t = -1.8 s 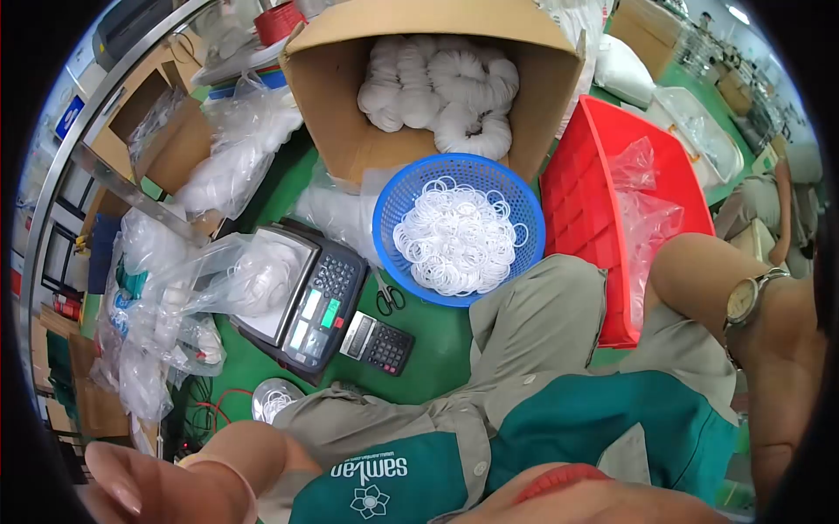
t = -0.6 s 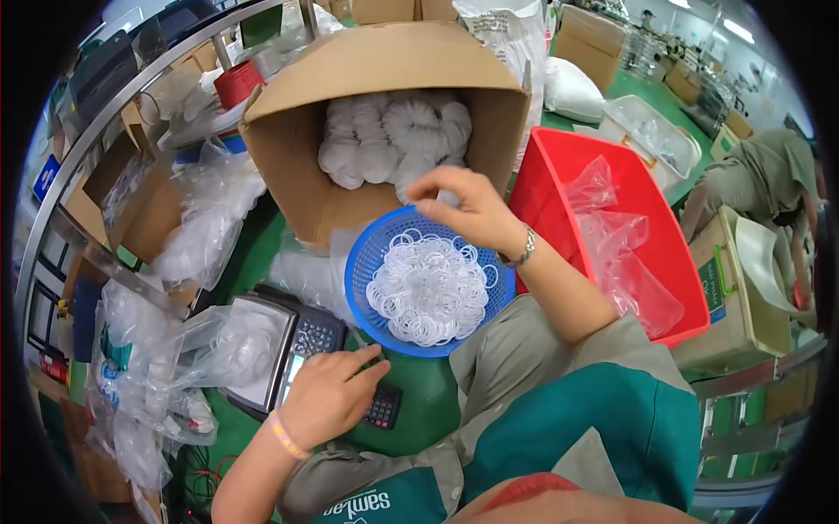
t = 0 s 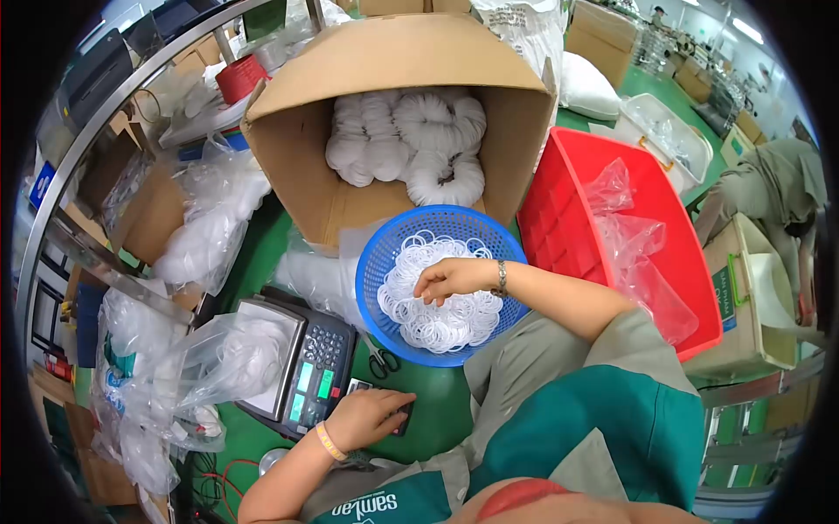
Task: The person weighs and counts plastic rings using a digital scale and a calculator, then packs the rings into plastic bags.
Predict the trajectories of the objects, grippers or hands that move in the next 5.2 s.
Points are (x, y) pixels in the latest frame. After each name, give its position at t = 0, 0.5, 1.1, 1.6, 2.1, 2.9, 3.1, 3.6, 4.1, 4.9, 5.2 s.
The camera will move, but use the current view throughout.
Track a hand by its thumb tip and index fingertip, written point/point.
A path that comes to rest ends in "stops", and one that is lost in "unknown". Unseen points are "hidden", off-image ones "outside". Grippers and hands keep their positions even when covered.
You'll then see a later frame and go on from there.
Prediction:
left hand: (402, 418)/(411, 398) (402, 417)/(411, 397) (401, 418)/(409, 396) (400, 418)/(404, 396) (402, 419)/(406, 396) (397, 418)/(400, 394) (396, 417)/(399, 392) (395, 415)/(396, 392) stops
right hand: (428, 295)/(420, 298) (429, 291)/(418, 294) (430, 293)/(420, 296) (430, 300)/(417, 302) (433, 312)/(422, 314) stops

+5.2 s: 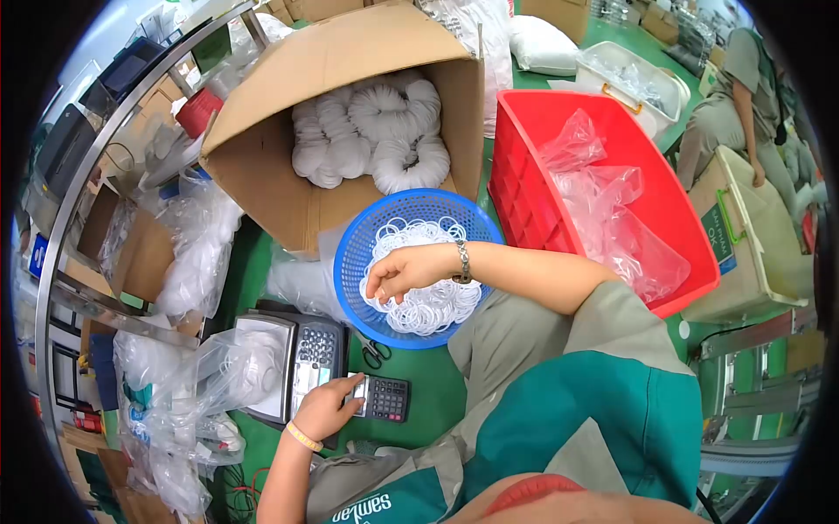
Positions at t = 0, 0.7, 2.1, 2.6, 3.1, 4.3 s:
right hand: (382, 297)/(374, 300) (382, 298)/(375, 299) (382, 293)/(376, 294) (448, 73)/(472, 44) (480, 52)/(475, 47) (475, 78)/(474, 70)

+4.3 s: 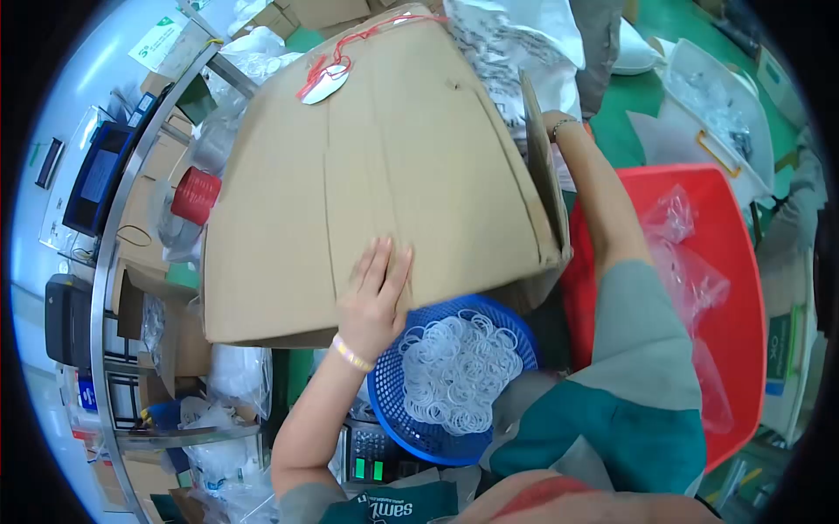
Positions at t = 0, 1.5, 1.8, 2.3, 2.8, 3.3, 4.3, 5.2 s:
left hand: (390, 292)/(406, 250) (407, 516)/(408, 503) (401, 515)/(400, 502) stops
right hand: (533, 133)/(531, 115) (587, 322)/(588, 303) stops

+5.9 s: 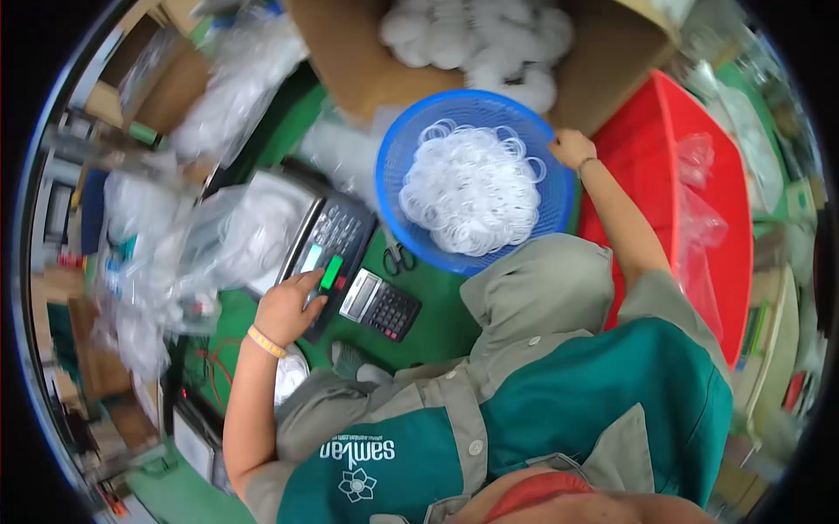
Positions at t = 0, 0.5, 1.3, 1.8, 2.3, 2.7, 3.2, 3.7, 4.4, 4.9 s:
small bunch of white plastic rings: hidden hidden (444, 148) (195, 252) hidden hidden hidden hidden hidden hidden
bunch of white plastic rings: hidden hidden hidden hidden hidden hidden (466, 179) (364, 160) (185, 227) (182, 229)
left hand: (322, 301)/(321, 274) (286, 341)/(278, 320) (262, 352)/(240, 318) (185, 312)/(183, 311) (291, 350)/(287, 330) (343, 354)/(346, 336) (324, 376)/(328, 356) (313, 395)/(312, 374) (309, 389)/(308, 370) (311, 389)/(310, 368)
right hand: (552, 145)/(557, 145) (496, 217)/(501, 187) (437, 153)/(437, 142) (197, 247)/(190, 230) (450, 172)/(478, 157) (453, 204)/(465, 194) (464, 174)/(473, 173) (365, 154)/(360, 147) (176, 227)/(193, 217) (174, 213)/(181, 223)

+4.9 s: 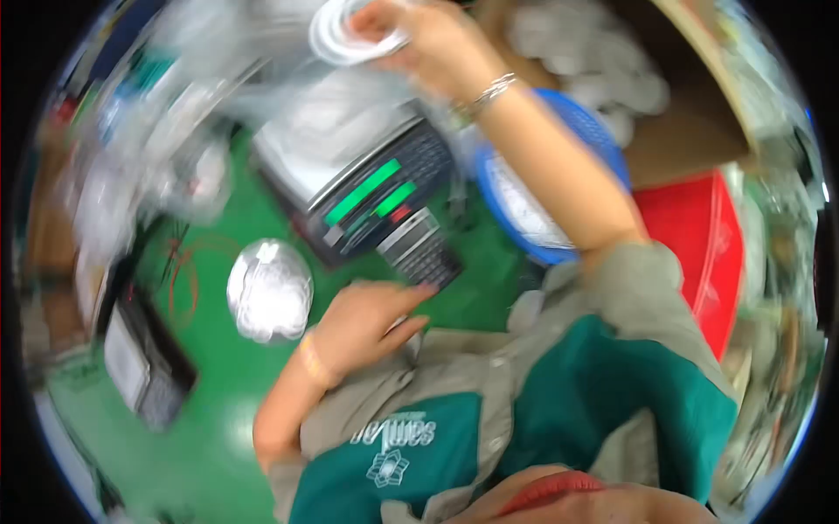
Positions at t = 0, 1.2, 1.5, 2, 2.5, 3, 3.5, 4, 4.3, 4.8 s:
bunch of white plastic rings: (357, 29) (505, 199) (560, 195) (612, 211) (612, 217) (621, 228) (570, 181) (539, 165) (535, 168) (531, 178)
left hand: (421, 322)/(430, 292) (491, 187)/(492, 188) (542, 200)/(543, 187) (604, 192)/(597, 194) (615, 205)/(590, 187) (618, 207)/(603, 208) (583, 177)/(571, 181) (549, 161)/(543, 160) (545, 161)/(538, 159) (546, 167)/(540, 158)
right hand: (377, 1)/(357, 23) (542, 258)/(542, 246) (593, 249)/(587, 248) (644, 241)/(629, 230) (646, 226)/(632, 228) (656, 239)/(643, 246) (753, 147)/(745, 144) (755, 222)/(761, 217) (744, 219)/(745, 215) (748, 219)/(749, 217)

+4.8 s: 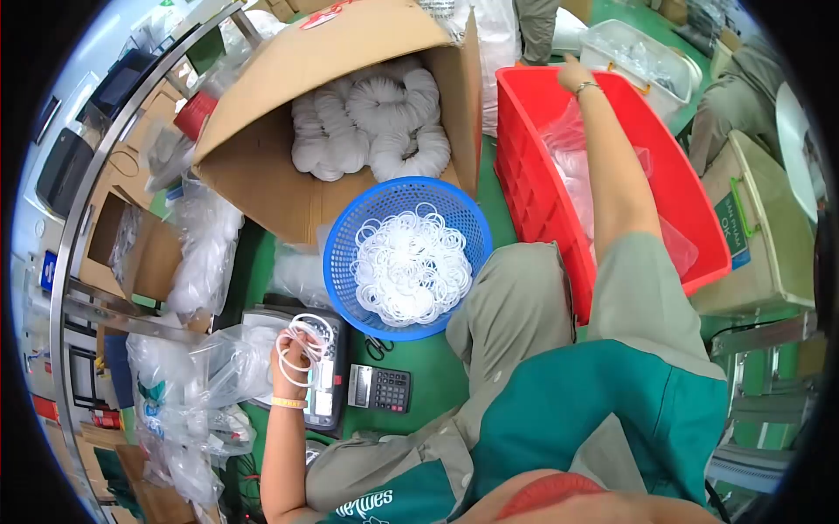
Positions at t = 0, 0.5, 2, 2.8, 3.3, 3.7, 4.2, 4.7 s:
bunch of white plastic rings: (303, 347) (357, 378) (337, 425) (193, 389) (192, 379) (192, 379) (216, 398) (330, 437)
pair of white plastic rings: hidden (331, 408) (331, 443) (293, 444) (292, 448) (294, 451) (308, 450) (329, 453)
left hand: (301, 335)/(303, 327) (342, 378)/(347, 381) (331, 424)/(338, 425) (276, 422)/(286, 416) (274, 426)/(284, 422) (277, 428)/(286, 424) (296, 430)/(306, 425) (322, 432)/(334, 433)
right hand: (558, 68)/(561, 62) (373, 367)/(362, 357) (336, 421)/(343, 424) (197, 387)/(200, 384) (192, 374)/(197, 371) (191, 376)/(197, 372) (214, 394)/(222, 392) (323, 432)/(330, 429)

